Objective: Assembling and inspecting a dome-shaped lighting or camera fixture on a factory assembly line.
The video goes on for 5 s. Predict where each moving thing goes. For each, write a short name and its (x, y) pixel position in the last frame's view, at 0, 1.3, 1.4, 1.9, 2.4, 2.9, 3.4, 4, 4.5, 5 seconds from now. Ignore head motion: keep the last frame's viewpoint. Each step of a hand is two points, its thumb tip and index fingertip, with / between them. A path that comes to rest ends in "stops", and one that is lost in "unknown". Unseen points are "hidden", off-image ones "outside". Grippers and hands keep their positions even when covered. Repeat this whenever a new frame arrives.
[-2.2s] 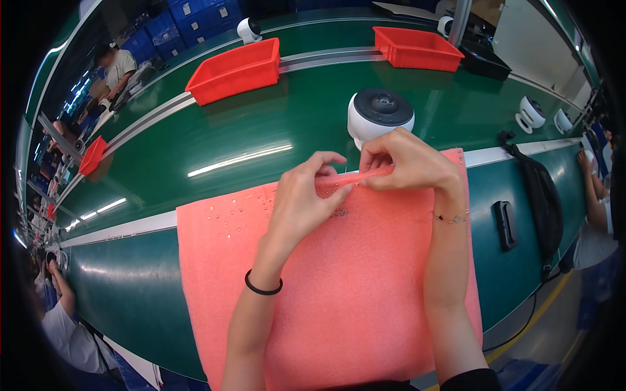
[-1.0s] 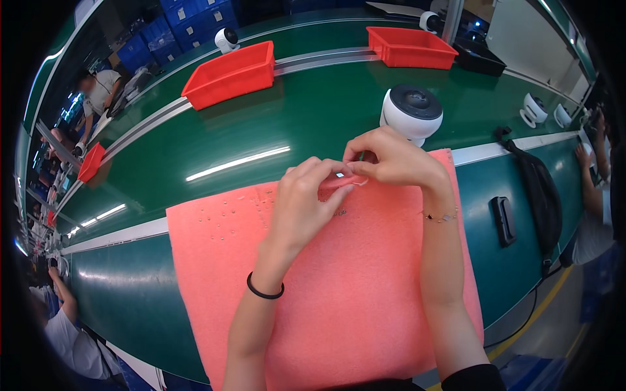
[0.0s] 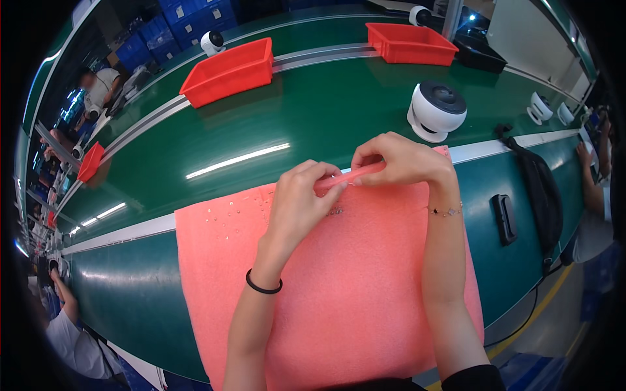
left hand: (340, 183)/(333, 175) (351, 187)/(340, 176) (352, 188)/(340, 179) (350, 184)/(338, 179) (347, 180)/(338, 175) (347, 178)/(340, 179) (348, 183)/(347, 179) (330, 174)/(331, 181) (329, 178)/(327, 164) (341, 205)/(339, 183)
right hand: (359, 182)/(362, 171) (371, 175)/(371, 169) (372, 177)/(371, 169) (369, 178)/(366, 167) (360, 179)/(362, 171) (364, 180)/(364, 171) (364, 179)/(374, 173) (364, 182)/(363, 178) (376, 173)/(367, 171) (386, 164)/(373, 163)

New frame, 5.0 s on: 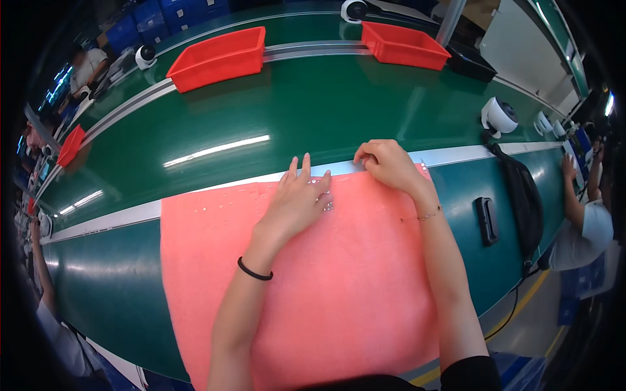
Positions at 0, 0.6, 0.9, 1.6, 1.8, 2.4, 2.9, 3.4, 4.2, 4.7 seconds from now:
left hand: (328, 198)/(326, 176) (319, 181)/(321, 169) (319, 171)/(320, 165) (328, 173)/(325, 170) (331, 177)/(326, 170) (336, 179)/(327, 170) (338, 179)/(327, 169) (344, 175)/(333, 170) (346, 177)/(334, 171) (352, 179)/(336, 174)
right hand: (374, 160)/(361, 159) (348, 180)/(347, 174) (346, 180)/(349, 174) (348, 180)/(351, 173) (352, 180)/(353, 175) (364, 165)/(355, 158) (357, 174)/(355, 166) (359, 173)/(355, 166) (365, 173)/(362, 167) (367, 172)/(365, 166)

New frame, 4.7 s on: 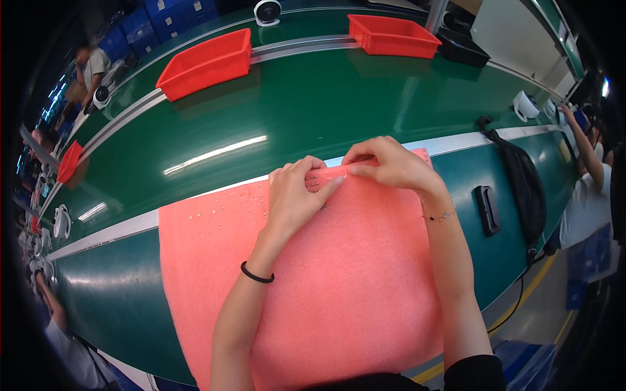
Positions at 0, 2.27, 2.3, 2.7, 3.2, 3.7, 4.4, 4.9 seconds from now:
left hand: (337, 179)/(320, 174) (321, 175)/(318, 164) (321, 175)/(317, 162) (319, 169)/(316, 155) (321, 183)/(316, 170) stops
right hand: (352, 171)/(350, 164) (340, 176)/(333, 161) (338, 177)/(332, 161) (336, 178)/(338, 170) (338, 184)/(341, 177) (340, 182)/(347, 176) (339, 177)/(335, 162) (339, 181)/(336, 167)

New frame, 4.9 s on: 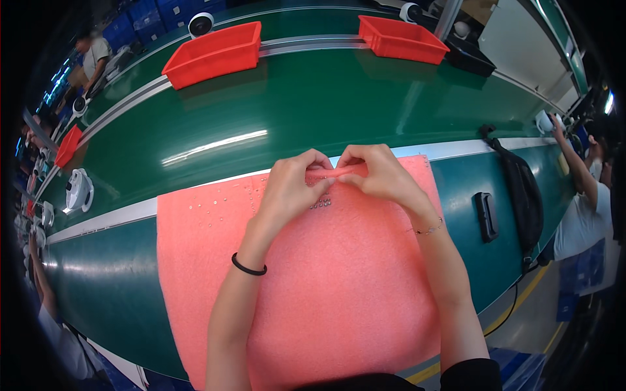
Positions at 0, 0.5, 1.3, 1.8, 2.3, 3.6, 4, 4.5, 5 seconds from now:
small metal screw: hidden hidden hidden hidden hidden (330, 169) (365, 144) (369, 131) (364, 135)
left hand: (330, 181)/(325, 168) (320, 165)/(320, 165) (316, 174)/(322, 174) (320, 167)/(321, 167) (315, 164)/(313, 165) (327, 182)/(322, 173) (329, 181)/(320, 174) (343, 182)/(327, 176) (341, 181)/(323, 175)
right hand: (345, 179)/(343, 166) (357, 176)/(348, 159) (353, 183)/(348, 171) (349, 186)/(348, 171) (348, 183)/(346, 170) (332, 167)/(333, 165) (368, 128)/(369, 131) (372, 128)/(372, 124) (366, 136)/(365, 132)

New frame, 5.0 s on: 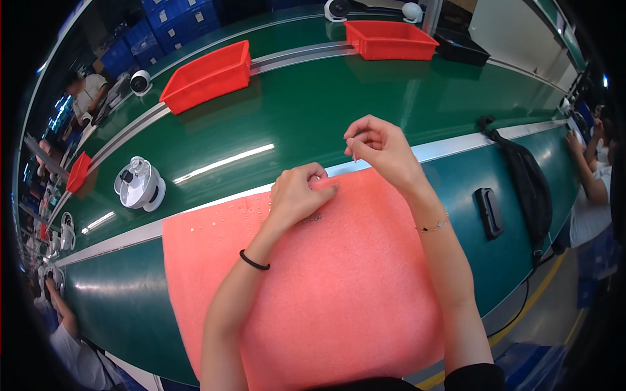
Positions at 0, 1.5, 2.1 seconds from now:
small metal screw: (348, 143) (410, 145) hidden
left hand: (334, 190)/(317, 185) (334, 208)/(329, 181) (327, 211)/(310, 170)
right hand: (350, 143)/(349, 139) (419, 147)/(414, 143) (423, 159)/(426, 159)

